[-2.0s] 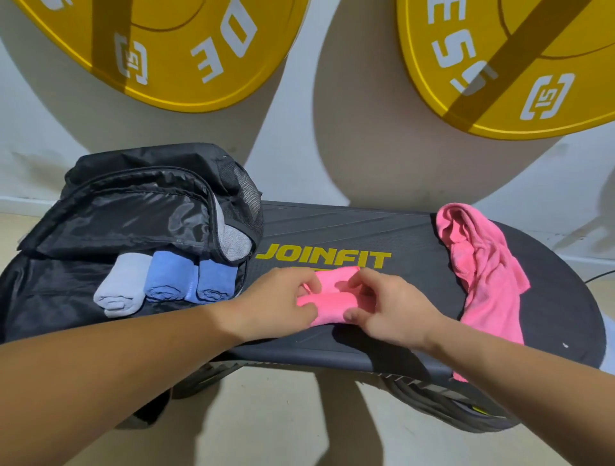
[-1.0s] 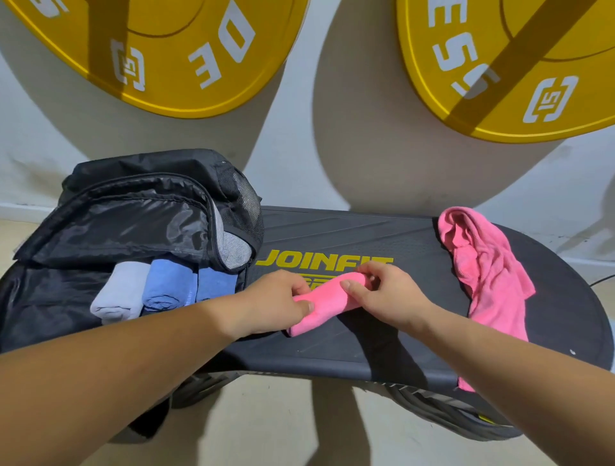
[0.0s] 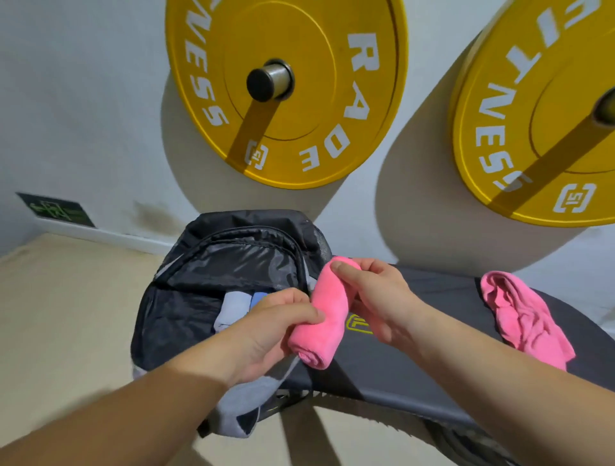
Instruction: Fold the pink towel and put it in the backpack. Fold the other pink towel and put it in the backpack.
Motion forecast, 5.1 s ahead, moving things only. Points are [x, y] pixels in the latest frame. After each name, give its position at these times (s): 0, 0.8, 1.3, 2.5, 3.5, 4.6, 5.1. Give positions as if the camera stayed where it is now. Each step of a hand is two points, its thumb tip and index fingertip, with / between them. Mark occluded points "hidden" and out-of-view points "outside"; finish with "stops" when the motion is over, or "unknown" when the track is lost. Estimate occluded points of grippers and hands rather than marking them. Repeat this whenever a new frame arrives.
pink towel: [326, 312] [197, 324] [207, 310] [196, 312] stops
pink towel: [529, 320] hidden hidden [555, 350] outside outside [592, 465]
left hand: [325, 323]/[310, 314] [189, 323]/[187, 313] [196, 303]/[201, 297] [445, 352]/[455, 361] [474, 361]/[487, 338] [475, 371]/[466, 389] [496, 321]/[484, 334]
right hand: [333, 266]/[339, 270] [259, 285]/[264, 278] [251, 293]/[251, 283] [540, 351]/[536, 358] [487, 334]/[496, 312] [513, 303]/[490, 298] [485, 335]/[474, 297]

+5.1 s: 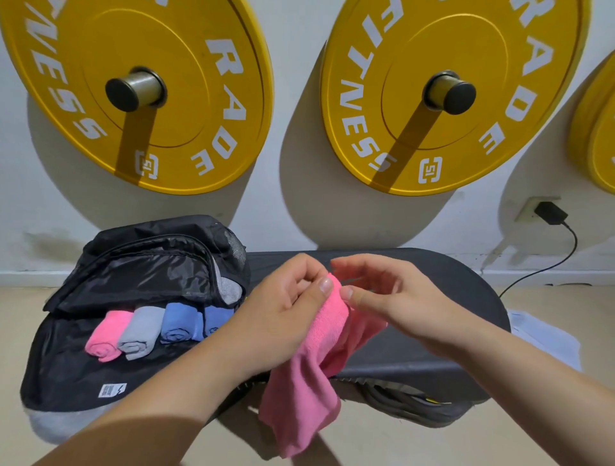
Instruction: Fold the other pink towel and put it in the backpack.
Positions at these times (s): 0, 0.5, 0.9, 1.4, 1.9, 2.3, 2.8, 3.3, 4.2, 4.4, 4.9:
pink towel: [313, 363] [319, 354] [334, 337] [326, 348] [329, 347] [322, 335] [322, 339] [315, 335] [315, 334] [313, 337] [312, 344]
left hand: [331, 280]/[329, 293] [326, 284]/[323, 291] [311, 331]/[291, 331] [320, 316]/[318, 315] [305, 302]/[297, 309] [291, 296]/[278, 299] [318, 297]/[312, 292] [288, 283]/[280, 283] [317, 284]/[315, 276] [312, 275]/[318, 268] [315, 276]/[322, 266]
right hand: [341, 294]/[333, 265] [344, 303]/[335, 305] [379, 263]/[405, 270] [332, 294]/[335, 282] [348, 286]/[367, 297] [364, 289]/[357, 286] [324, 283]/[325, 288] [346, 285]/[369, 284] [322, 260]/[320, 286] [320, 274]/[320, 281] [334, 307]/[296, 285]

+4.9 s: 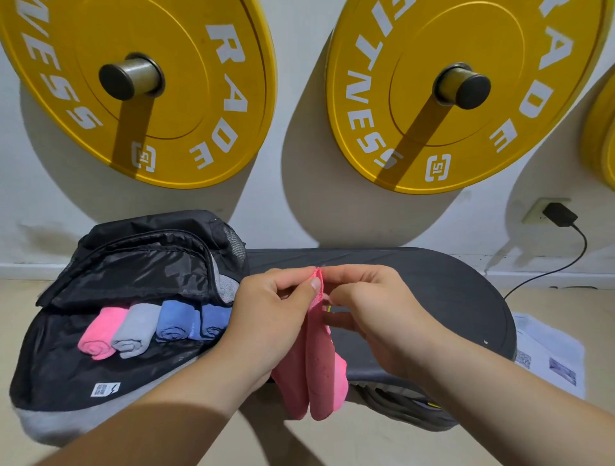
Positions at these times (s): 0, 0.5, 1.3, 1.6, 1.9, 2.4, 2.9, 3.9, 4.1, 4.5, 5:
pink towel: [313, 351] [301, 343] [306, 331] [316, 320] [326, 304] [312, 298] [320, 310] [333, 338] [333, 332] [328, 317] [327, 320]
left hand: [317, 278]/[325, 268] [301, 269]/[308, 268] [253, 255]/[263, 250] [235, 250]/[243, 247] [231, 259]/[241, 256] [219, 233]/[227, 225] [238, 247]/[245, 241] [249, 358]/[254, 363] [249, 335]/[255, 340] [260, 291]/[266, 296] [272, 308]/[269, 305]
right hand: [337, 311]/[297, 287] [322, 292]/[317, 257] [388, 319]/[383, 321] [393, 292]/[400, 288] [404, 266]/[413, 260] [418, 258]/[421, 256] [438, 241]/[435, 250] [422, 369]/[420, 373] [409, 331]/[413, 336] [384, 283]/[387, 287] [368, 295]/[379, 299]

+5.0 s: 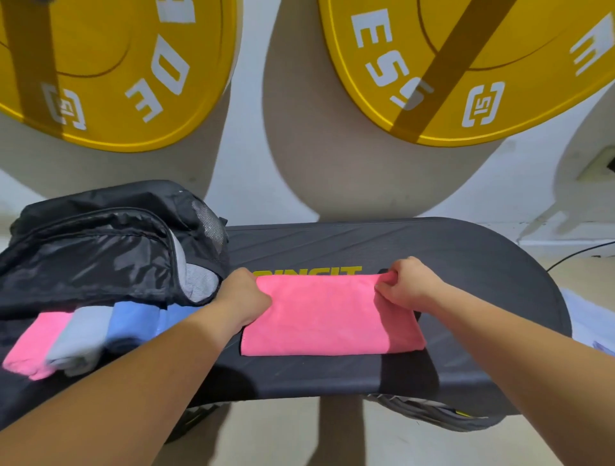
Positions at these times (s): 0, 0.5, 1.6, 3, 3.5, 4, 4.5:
pink towel: [329, 315] [339, 303] [332, 303] [322, 293] [325, 296] [324, 294] [322, 304]
left hand: [260, 301]/[255, 298] [269, 259]/[271, 264] [292, 285]/[295, 275] [297, 352]/[296, 353] [291, 340]/[284, 342] [288, 360]/[293, 358] [285, 341]/[290, 343]
right hand: [381, 282]/[395, 287] [391, 280]/[402, 292] [367, 342]/[393, 355] [337, 345]/[347, 347] [347, 334]/[365, 336] [360, 351]/[356, 348] [367, 349]/[367, 349]

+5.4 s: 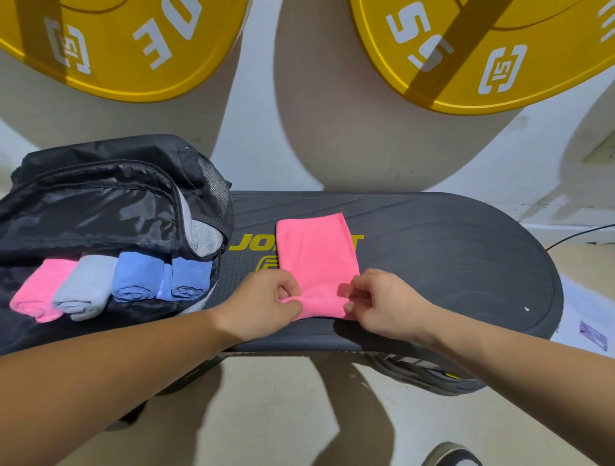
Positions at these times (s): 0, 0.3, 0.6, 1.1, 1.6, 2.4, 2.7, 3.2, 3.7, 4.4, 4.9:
pink towel: [318, 268] [317, 267] [317, 263] [318, 273] [314, 266] [316, 273] [317, 270] [314, 271] [318, 252] [69, 254] [29, 304]
black and gray backpack: [108, 250] [108, 250] [108, 250] [108, 250] [108, 250] [108, 250] [108, 250] [108, 250] [108, 250] [108, 250] [113, 274]
left hand: [293, 304]/[298, 300] [290, 300]/[288, 301] [299, 323]/[294, 317] [285, 300]/[287, 293] [286, 308]/[291, 301] [305, 298]/[295, 286] [296, 287]/[303, 274] [291, 260]/[294, 261] [303, 270]/[298, 248] [74, 249]/[59, 249] [33, 302]/[39, 306]
right hand: [348, 302]/[355, 303] [341, 289]/[358, 286] [335, 315]/[344, 304] [336, 288]/[345, 290] [330, 303]/[339, 291] [328, 264]/[337, 270] [329, 290]/[340, 270] [336, 260]/[340, 265] [325, 232]/[333, 248] [112, 216]/[153, 213] [159, 285]/[174, 247]

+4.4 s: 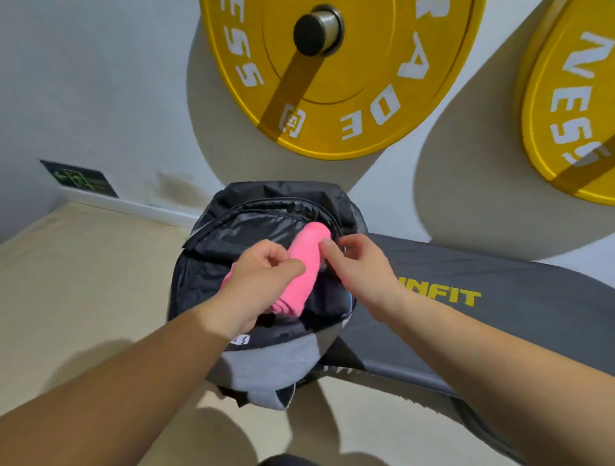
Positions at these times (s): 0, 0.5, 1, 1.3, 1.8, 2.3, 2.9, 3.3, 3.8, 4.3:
pink towel: [303, 269] [233, 294] [231, 278] stops
rolled gray towel: [282, 288] [282, 288] [282, 288] [282, 288] [282, 288] [282, 288] [282, 288] [285, 260] [281, 250] [282, 245]
rolled blue towel: [311, 288] [311, 288] [311, 288] [311, 288] [309, 256] [307, 261] [308, 253] [310, 257] stops
rolled blue towel: [341, 297] [341, 297] [341, 297] [341, 297] [337, 275] [338, 268] [338, 254] [333, 264] stops
left hand: [300, 265]/[290, 263] [229, 293]/[229, 296] [226, 274]/[233, 265] [257, 269]/[262, 256] [338, 293]/[329, 281] [346, 302]/[343, 284] [346, 272]/[343, 262] [299, 288]/[298, 271] [282, 268]/[284, 263] [308, 262]/[305, 253]
right hand: [321, 246]/[335, 246] [317, 300]/[329, 272] [341, 241]/[354, 227] [335, 262]/[353, 268] [342, 232]/[357, 248] [340, 235]/[342, 242] [344, 230]/[353, 242] [342, 235]/[352, 217] [309, 219]/[313, 219] [328, 220]/[331, 225]

